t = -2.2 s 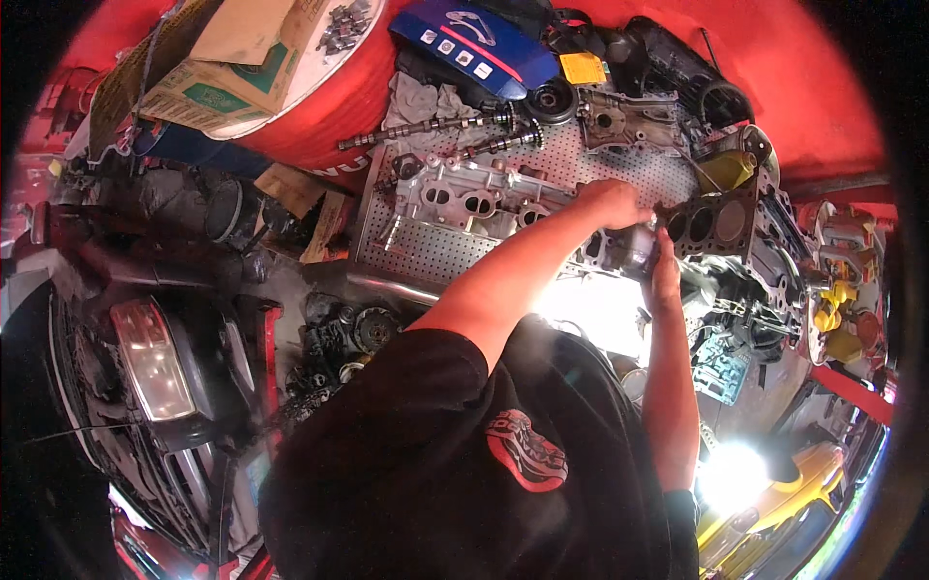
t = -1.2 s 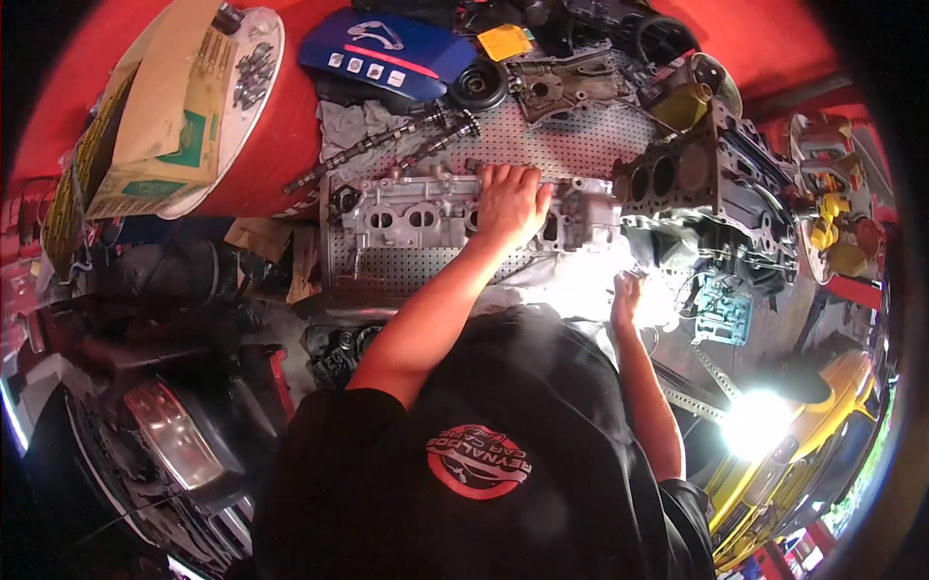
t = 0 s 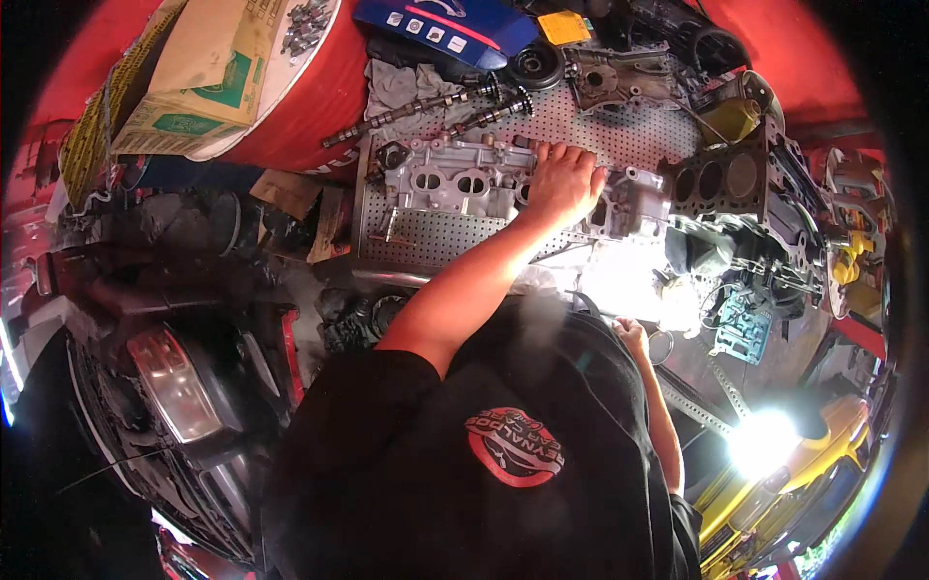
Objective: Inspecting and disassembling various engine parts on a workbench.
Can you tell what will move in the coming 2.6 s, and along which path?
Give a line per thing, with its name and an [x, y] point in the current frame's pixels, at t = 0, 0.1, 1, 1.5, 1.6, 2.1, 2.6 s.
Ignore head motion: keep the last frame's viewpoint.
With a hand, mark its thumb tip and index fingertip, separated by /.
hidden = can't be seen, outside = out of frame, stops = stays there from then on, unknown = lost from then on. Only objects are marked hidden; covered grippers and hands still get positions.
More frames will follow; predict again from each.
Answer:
white cloth rag: [588, 275] [588, 275] [588, 275] [614, 276] [626, 284] [629, 300] [598, 277]
left hand: [604, 174]/[589, 162] [604, 174]/[589, 162] [595, 169]/[585, 157] [585, 164]/[580, 154] [580, 162]/[577, 149] [540, 296]/[554, 269] [541, 264]/[545, 254]
right hand: [615, 321]/[618, 321] [616, 322]/[618, 321] [581, 309]/[589, 285] [648, 294]/[649, 289] [661, 303]/[664, 286] [640, 350]/[638, 318] [614, 247]/[622, 245]

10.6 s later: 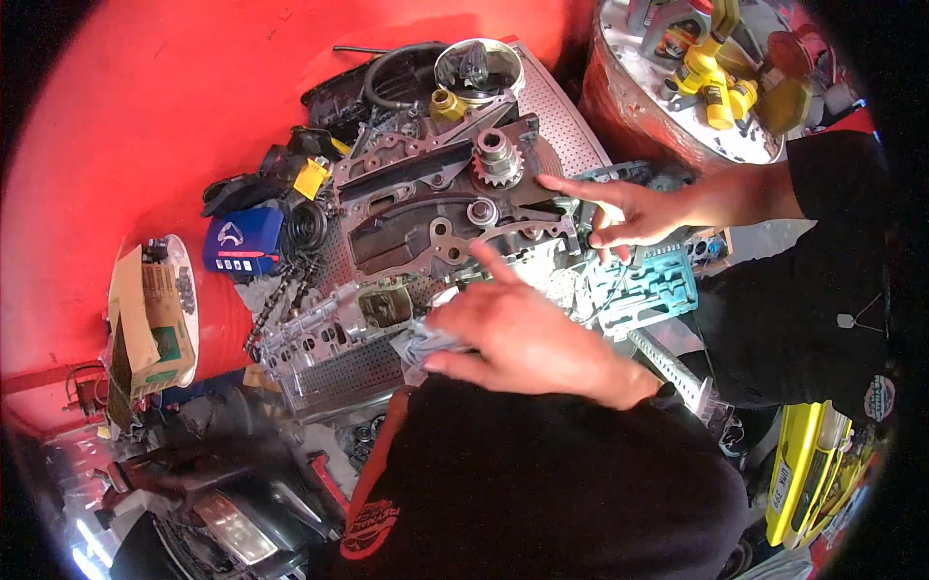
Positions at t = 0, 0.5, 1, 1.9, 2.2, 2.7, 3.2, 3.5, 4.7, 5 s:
right hand: [441, 356]/[448, 324] [438, 342]/[435, 315] [566, 349]/[561, 250] [521, 298]/[468, 165] [515, 283]/[493, 195] [600, 314]/[621, 203] [413, 336]/[427, 319] [407, 356]/[410, 331] [516, 186]/[523, 105] [555, 156]/[551, 116]

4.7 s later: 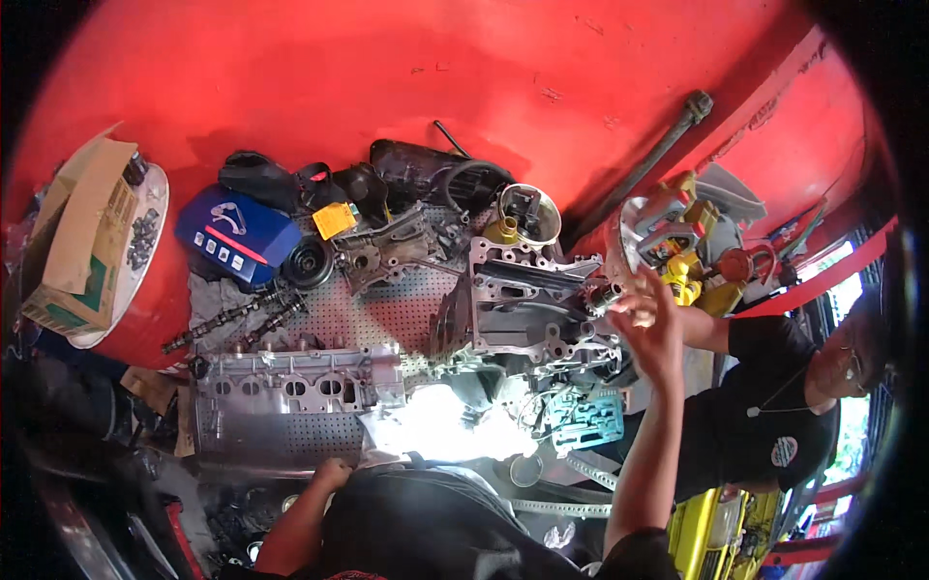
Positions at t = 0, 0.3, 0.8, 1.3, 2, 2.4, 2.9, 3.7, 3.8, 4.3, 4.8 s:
left hand: [350, 469]/[344, 469] [343, 475]/[342, 475] [334, 486]/[330, 487] [334, 482]/[330, 479] [332, 481]/[329, 475] [322, 471]/[314, 466] [338, 472]/[331, 466] [355, 497]/[348, 492] [354, 497]/[347, 491] [355, 502]/[349, 497] [356, 502]/[352, 500]
right hand: [608, 319]/[633, 275] [602, 307]/[603, 279] [607, 309]/[601, 290] [603, 322]/[599, 290] [615, 336]/[623, 309] [585, 371]/[603, 318] [578, 368]/[599, 312] [577, 369]/[594, 317] [578, 369]/[594, 319] [584, 367]/[599, 321] [588, 364]/[602, 325]

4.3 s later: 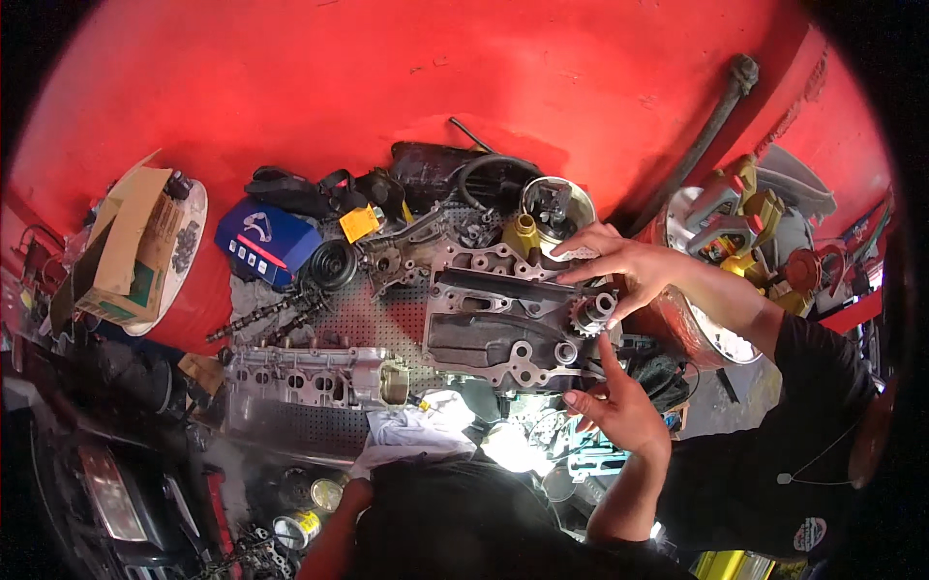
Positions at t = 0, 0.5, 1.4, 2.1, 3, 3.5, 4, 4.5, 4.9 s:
left hand: [371, 493]/[368, 487] [372, 493]/[370, 491] [372, 473]/[368, 471] [377, 491]/[372, 487] [368, 481]/[366, 478] [351, 471]/[348, 469] [361, 476]/[359, 475] [364, 486]/[365, 480] [362, 474]/[363, 467]
right hand: [569, 396]/[607, 339] [574, 392]/[609, 345] [574, 385]/[601, 336] [568, 255]/[586, 268] [593, 351]/[606, 298] [603, 335]/[611, 299] [602, 336]/[603, 305] [601, 343]/[599, 286] [607, 338]/[606, 292]

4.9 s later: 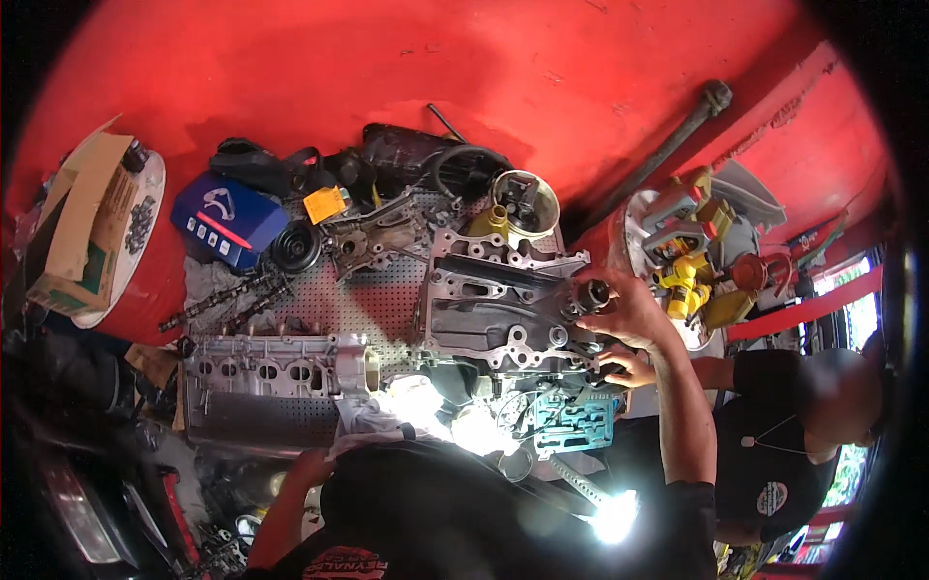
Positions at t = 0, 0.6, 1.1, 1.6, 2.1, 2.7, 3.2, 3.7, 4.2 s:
cylindrical metal sleeve: [595, 294] [601, 296] [632, 246] [388, 388] [388, 395] [380, 397] [370, 396] [517, 333] hidden
left hand: [331, 465]/[330, 458] [581, 315]/[579, 287] [602, 270]/[603, 236] [366, 387]/[378, 372] [375, 390]/[386, 376] [367, 390]/[378, 376] [356, 393]/[366, 380] [522, 345]/[505, 354] [578, 281]/[557, 304]
right hand: [585, 324]/[583, 283] [566, 319]/[580, 263] [565, 323]/[578, 269] [561, 325]/[569, 285] [568, 312]/[585, 266] [572, 303]/[584, 269] [571, 293]/[583, 278] [573, 309]/[590, 279] [595, 274]/[582, 291]

